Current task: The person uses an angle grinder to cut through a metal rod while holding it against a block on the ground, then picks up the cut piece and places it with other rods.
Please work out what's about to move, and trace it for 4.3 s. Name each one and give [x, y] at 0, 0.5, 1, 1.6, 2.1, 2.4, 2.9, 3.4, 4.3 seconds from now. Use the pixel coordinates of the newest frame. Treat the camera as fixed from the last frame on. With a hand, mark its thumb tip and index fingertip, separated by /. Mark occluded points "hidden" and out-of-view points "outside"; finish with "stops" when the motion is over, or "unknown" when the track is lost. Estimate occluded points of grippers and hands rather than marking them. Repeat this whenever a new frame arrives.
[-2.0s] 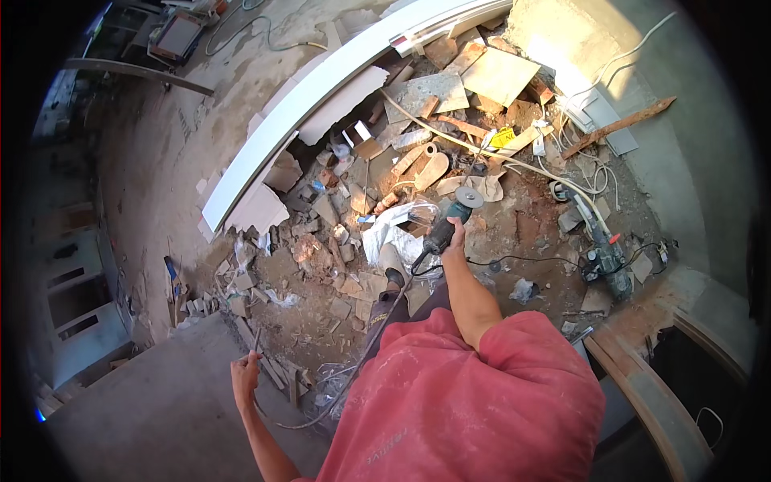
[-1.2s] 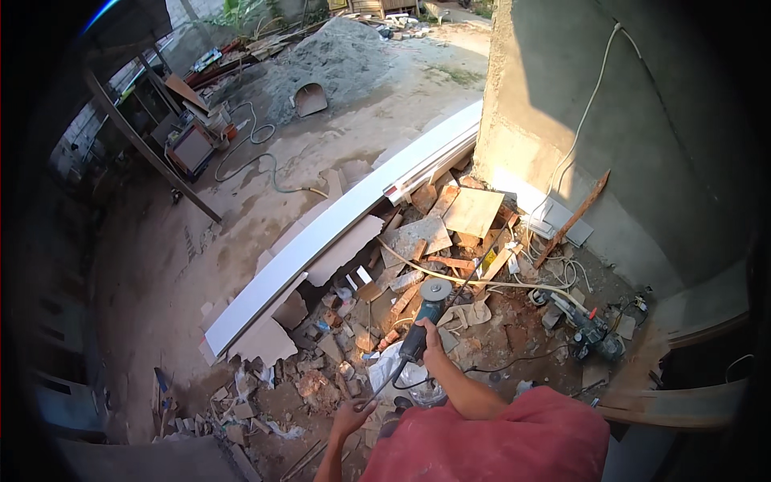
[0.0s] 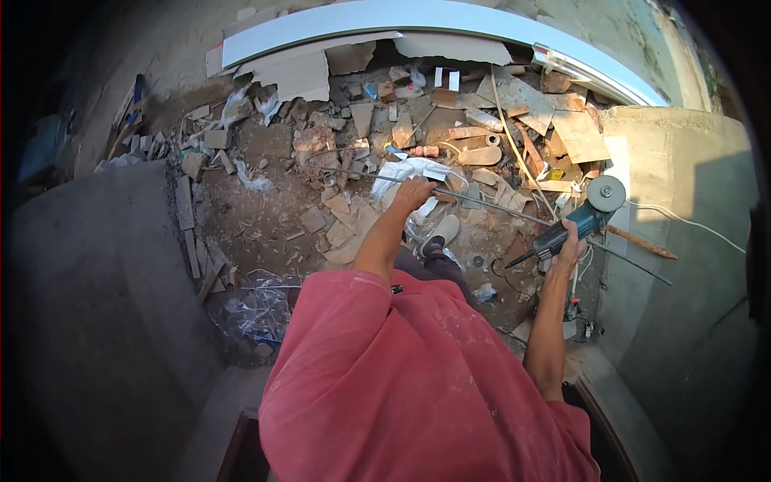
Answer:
teal angle grinder: [576, 223] [545, 239] [540, 241] [541, 238] [548, 242] [537, 239] [514, 247] [458, 255] [496, 271]
long thin metal rod: [464, 198] [462, 229] [459, 241] [461, 238] [462, 245] [464, 247] [452, 253] [385, 241] [419, 260]
left hand: [435, 190]/[430, 186] [445, 226]/[438, 218] [441, 242]/[436, 237] [442, 240]/[439, 235] [448, 243]/[448, 243] [448, 253]/[446, 242] [435, 247]/[431, 248] [382, 237]/[381, 236] [416, 256]/[415, 255]
right hand: [567, 216]/[568, 218] [538, 231]/[541, 231] [531, 238]/[531, 239] [530, 236]/[531, 237] [537, 239]/[539, 241] [527, 239]/[530, 242] [506, 246]/[508, 250] [447, 254]/[450, 255] [489, 268]/[488, 270]

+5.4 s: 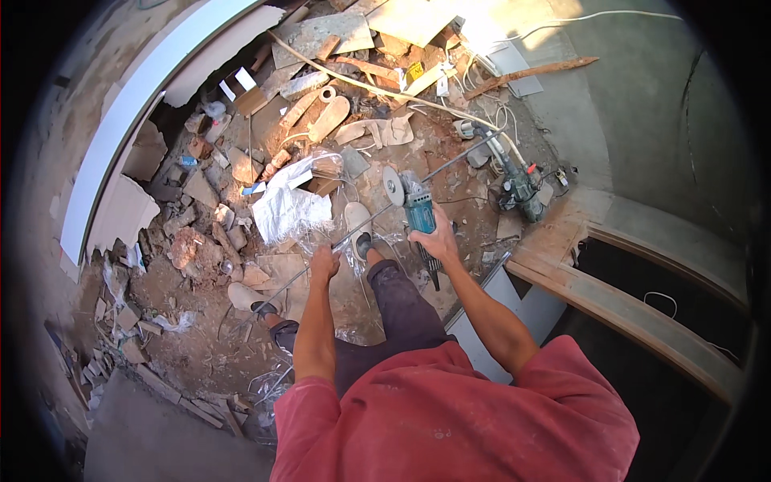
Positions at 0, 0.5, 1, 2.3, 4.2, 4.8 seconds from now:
teal angle grinder: [419, 214] [487, 263] [476, 271] [379, 172] [319, 237] [320, 234]
long thin metal rod: [352, 234] [360, 239] [338, 205] [390, 248] [376, 271] [377, 279]
left hand: [340, 248]/[332, 244] [351, 254]/[337, 243] [338, 232]/[315, 232] [366, 272]/[336, 240] [377, 273]/[354, 249] [379, 273]/[355, 243]
right hand: [412, 230]/[425, 203] [477, 277]/[484, 267] [462, 286]/[492, 260] [369, 197]/[402, 156] [338, 213]/[325, 220] [333, 212]/[320, 210]

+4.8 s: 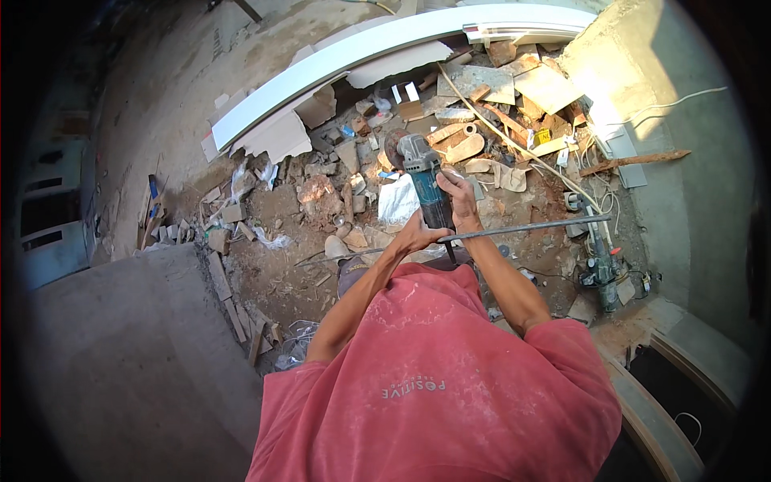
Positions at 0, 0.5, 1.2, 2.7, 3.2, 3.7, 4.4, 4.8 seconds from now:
teal angle grinder: [425, 186] [425, 190] [426, 189] [429, 180] [535, 162] [574, 268] [532, 235] [532, 239]
long thin metal rod: [448, 239] [449, 242] [453, 241] [450, 235] [466, 207] [467, 193] [466, 214] [465, 215]
left hand: [451, 231]/[445, 209] [453, 234]/[444, 216] [456, 231]/[451, 220] [461, 221]/[453, 216] [473, 203]/[469, 210] [480, 186]/[476, 194] [471, 210]/[467, 216] [469, 211]/[466, 216]
right hand: [439, 173]/[431, 172] [438, 171]/[427, 173] [432, 166]/[421, 168] [425, 172]/[434, 165] [523, 168]/[532, 168] [564, 269]/[564, 268] [522, 243]/[530, 240] [522, 245]/[531, 241]

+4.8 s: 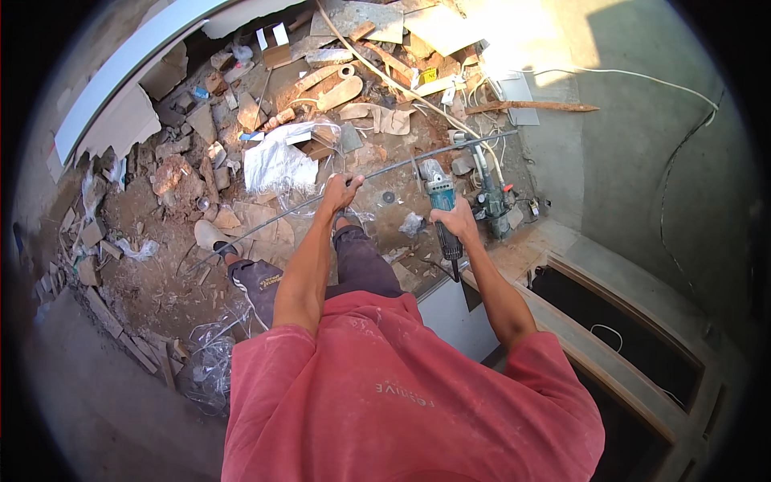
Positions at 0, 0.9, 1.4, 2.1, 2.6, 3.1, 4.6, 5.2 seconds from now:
teal angle grinder: [442, 204] [454, 195] [455, 192] [455, 186] [456, 183] stops
long thin metal rod: [357, 180] [350, 185] [347, 186] [343, 190] [338, 192] stops
right hand: [433, 212]/[440, 205] [447, 207]/[452, 202] [449, 202]/[452, 198] [447, 195]/[450, 192] [449, 192]/[452, 189] stops

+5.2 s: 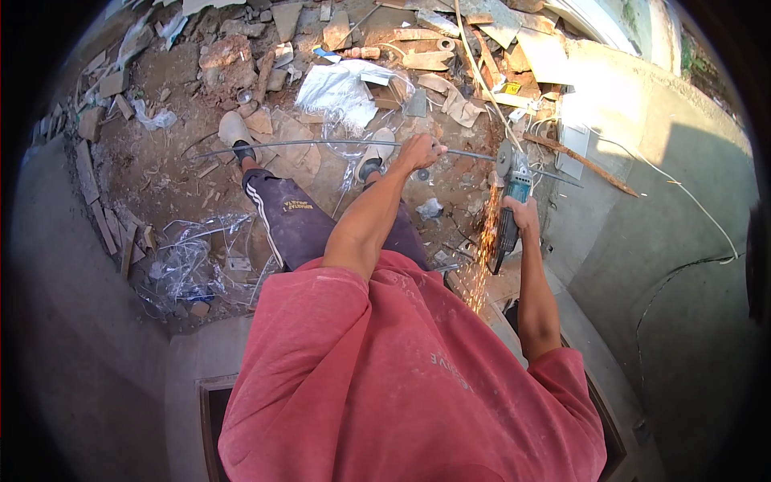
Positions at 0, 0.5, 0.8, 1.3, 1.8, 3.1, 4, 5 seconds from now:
teal angle grinder: [516, 193] [518, 192] [519, 191] [518, 190] [525, 192] [429, 165] [419, 159] [425, 158]
long thin metal rod: [398, 143] [397, 141] [396, 141] [397, 139] [396, 136] [359, 129] [353, 128] [352, 135]
left hand: [445, 147]/[434, 151] [447, 144]/[432, 145] [447, 145]/[435, 146] [447, 143]/[436, 145] [436, 137]/[427, 137] [353, 125]/[350, 128] [355, 124]/[352, 127] [358, 130]/[354, 134]
right hand: [506, 199]/[507, 197] [507, 197]/[508, 198] [508, 196]/[510, 197] [507, 196]/[508, 196] [514, 195]/[513, 197] [417, 172]/[423, 172] [409, 167]/[412, 168] [414, 164]/[417, 165]

